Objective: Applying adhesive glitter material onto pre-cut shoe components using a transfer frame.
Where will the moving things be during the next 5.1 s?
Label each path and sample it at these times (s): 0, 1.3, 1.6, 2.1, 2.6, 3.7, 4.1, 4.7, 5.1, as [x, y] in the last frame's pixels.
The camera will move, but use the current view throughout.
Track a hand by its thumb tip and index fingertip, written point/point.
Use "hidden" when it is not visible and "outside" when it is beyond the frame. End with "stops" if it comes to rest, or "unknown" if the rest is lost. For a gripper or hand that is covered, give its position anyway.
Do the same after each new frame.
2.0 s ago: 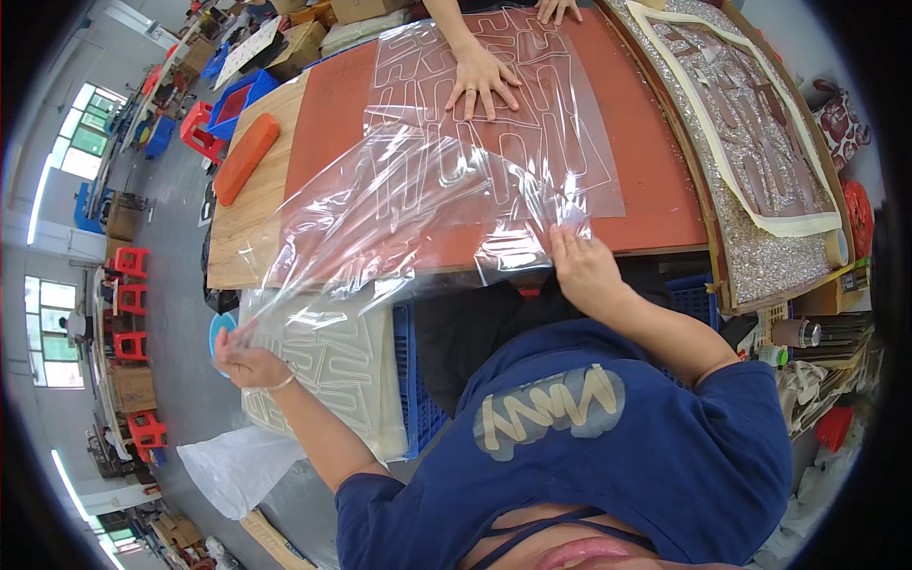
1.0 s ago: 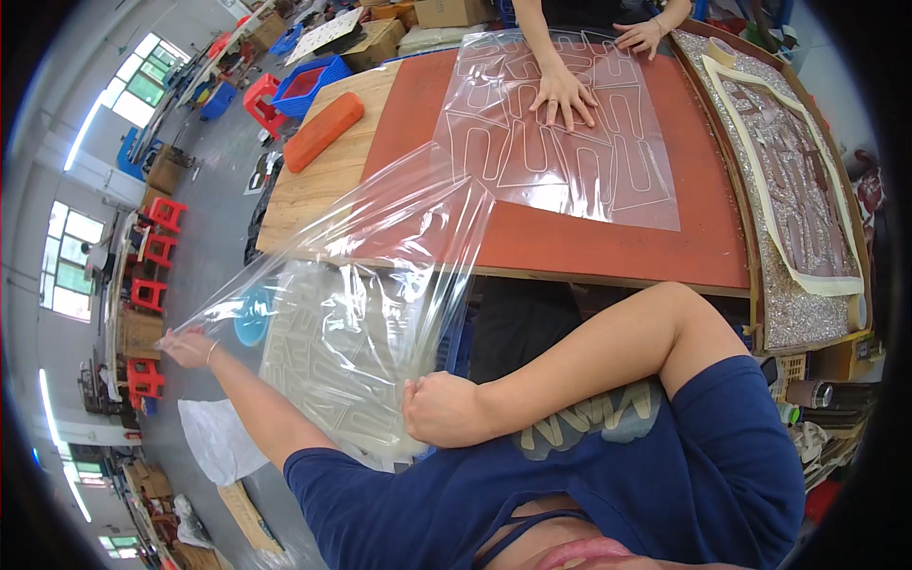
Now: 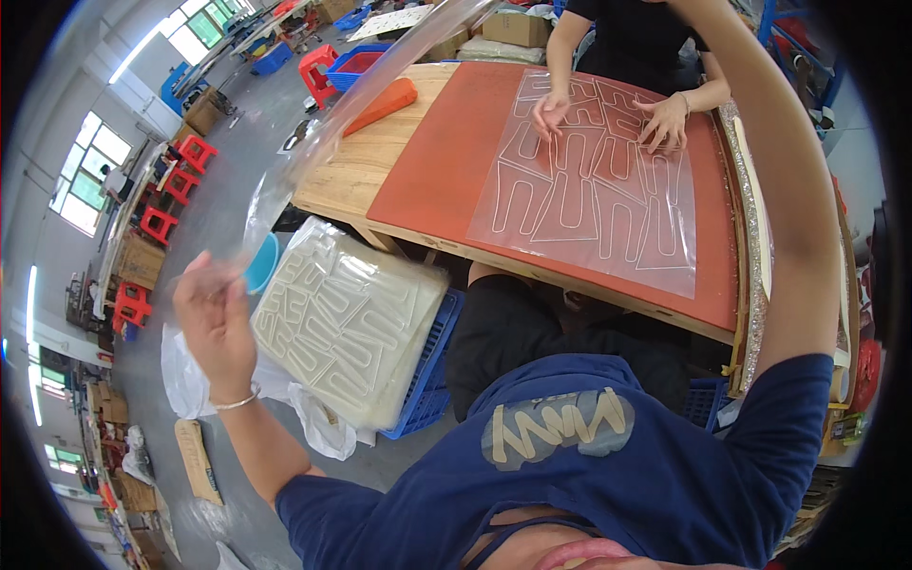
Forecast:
clear plastic film: [335, 121] [389, 143] [396, 141] [392, 139] [386, 128] stops
left hand: [240, 285]/[204, 256] [295, 162]/[268, 169] [308, 173]/[298, 183] [312, 194]/[287, 226] [501, 168]/[497, 160] [505, 157]/[499, 159] stops
right hand: outside [396, 6]/outside [513, 128]/[501, 124] [516, 180]/[502, 169] [659, 221]/[655, 209] stops

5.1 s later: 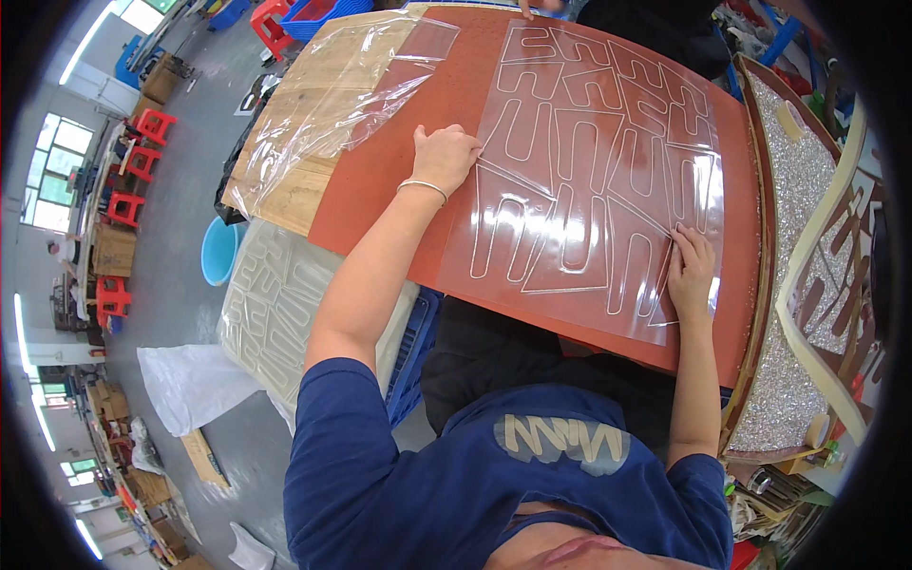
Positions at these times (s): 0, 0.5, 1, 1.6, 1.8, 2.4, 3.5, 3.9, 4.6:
left hand: [479, 150]/[477, 149] [478, 150]/[477, 152] [472, 156]/[472, 156] [481, 151]/[475, 151] [487, 160]/[481, 161] [489, 156]/[490, 153] [504, 155]/[477, 149] [487, 153]/[477, 151] [422, 174]/[423, 176]
right hand: [681, 247]/[678, 233] [678, 246]/[676, 231] [677, 247]/[674, 232] [681, 251]/[678, 234] [690, 251]/[686, 236] [753, 282]/[748, 272] [544, 208]/[537, 192] [619, 165]/[602, 160] [734, 294]/[736, 283]

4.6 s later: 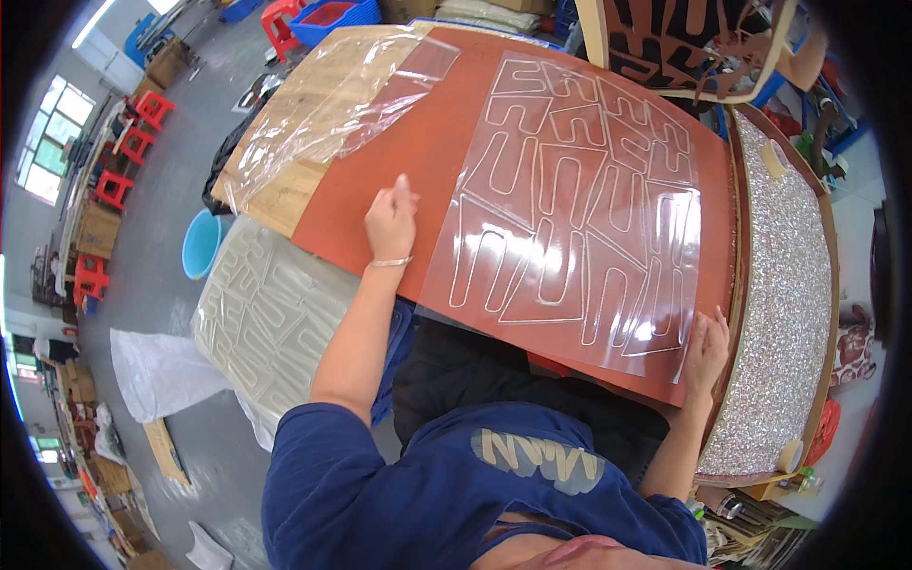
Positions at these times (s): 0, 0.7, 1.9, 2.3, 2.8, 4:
tape-edged brown stencil frame: [684, 40] [684, 40] [594, 218] [585, 236] [595, 254] [596, 256]
left hand: [406, 191]/[407, 193] [680, 58]/[707, 157] [438, 246]/[457, 225] [407, 262]/[414, 244] [401, 275]/[406, 259] [396, 262]/[400, 254]
right hand: [703, 322]/[706, 312] [774, 293]/[750, 272] [714, 335]/[700, 309] [679, 360]/[684, 337] [688, 366]/[704, 345] [686, 368]/[700, 346]

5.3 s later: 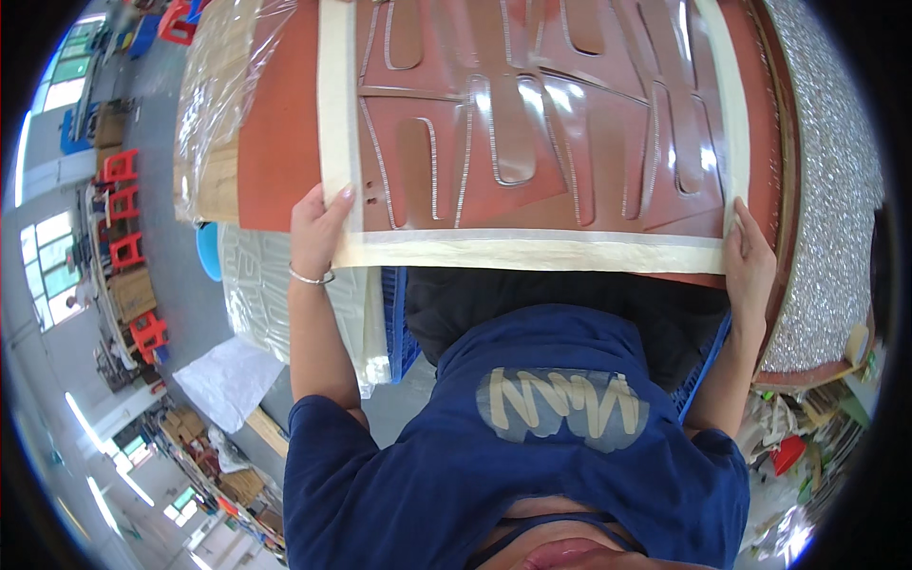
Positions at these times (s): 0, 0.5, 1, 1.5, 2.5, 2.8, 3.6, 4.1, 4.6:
tape-edged brown stencil frame: [534, 78] [531, 83] [532, 83] [531, 79] [526, 64] [524, 59] [546, 50] stops
left hand: [349, 189]/[352, 182] [361, 196]/[362, 194] [372, 207]/[369, 205] [371, 207]/[369, 204] [374, 201]/[375, 206] [378, 203]/[367, 215] [559, 141]/[536, 46] [587, 138]/[546, 41] [526, 35]/[530, 2]
right hand: [739, 227]/[742, 198] [746, 224]/[747, 194] [755, 222]/[753, 186] [491, 137]/[490, 112] [428, 114]/[436, 115] [433, 153]/[444, 140] [723, 92]/[740, 55] [614, 63]/[615, 19] [534, 150]/[548, 72]

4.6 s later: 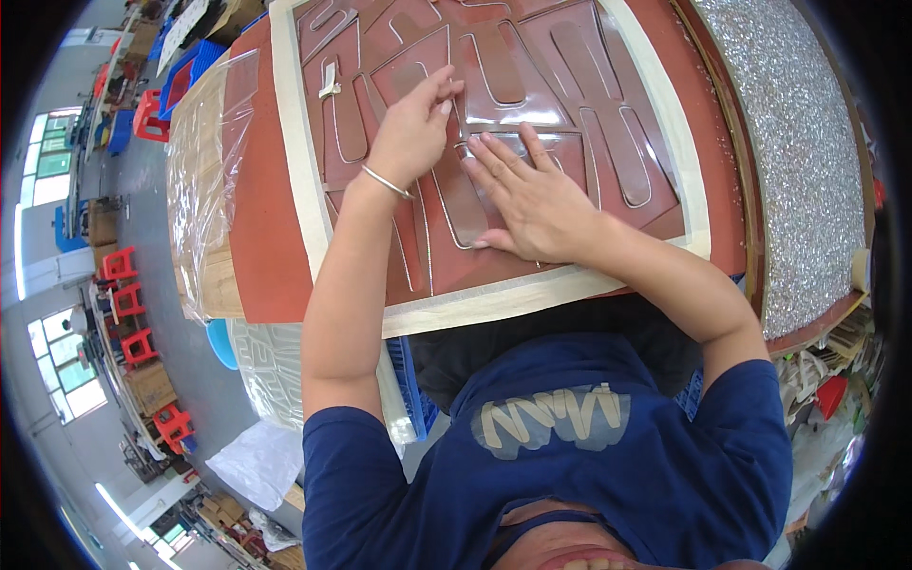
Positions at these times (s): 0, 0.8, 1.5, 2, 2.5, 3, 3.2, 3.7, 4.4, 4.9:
right hand: [475, 215]/[469, 140] [550, 5]/outside [566, 58]/[594, 14] [454, 273]/[449, 180] [596, 227]/[596, 164] [833, 214]/[842, 238] [819, 177]/[830, 183] [845, 166]/[854, 187] [811, 77]/[807, 70] [773, 82]/[766, 61]

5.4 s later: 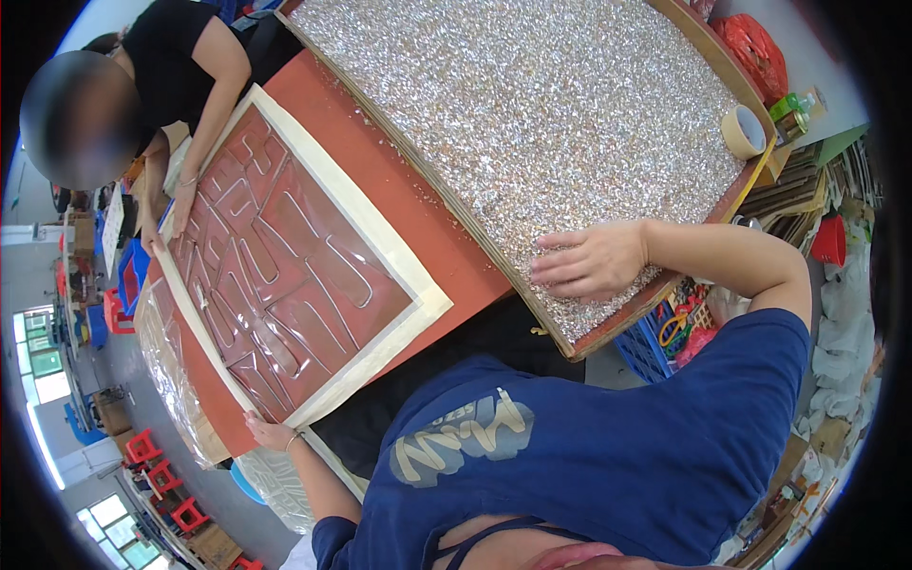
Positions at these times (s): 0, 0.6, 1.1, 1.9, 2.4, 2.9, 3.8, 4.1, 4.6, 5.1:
left hand: [248, 420]/[248, 410] [252, 419]/[253, 409] [253, 422]/[253, 409] [256, 421]/[255, 411] [257, 421]/[256, 411] [256, 416]/[252, 409] [256, 418]/[250, 412] [253, 416]/[248, 409] [249, 433]/[253, 431] [256, 432]/[267, 426]
right hand: [587, 287]/[557, 276] [614, 174]/[625, 146] [631, 79]/[649, 71] [415, 96]/[403, 75] [405, 70]/[395, 53] [484, 101]/[492, 75] [671, 71]/[680, 66] [724, 128]/[730, 126] [552, 284]/[521, 232] [671, 67]/[689, 62]

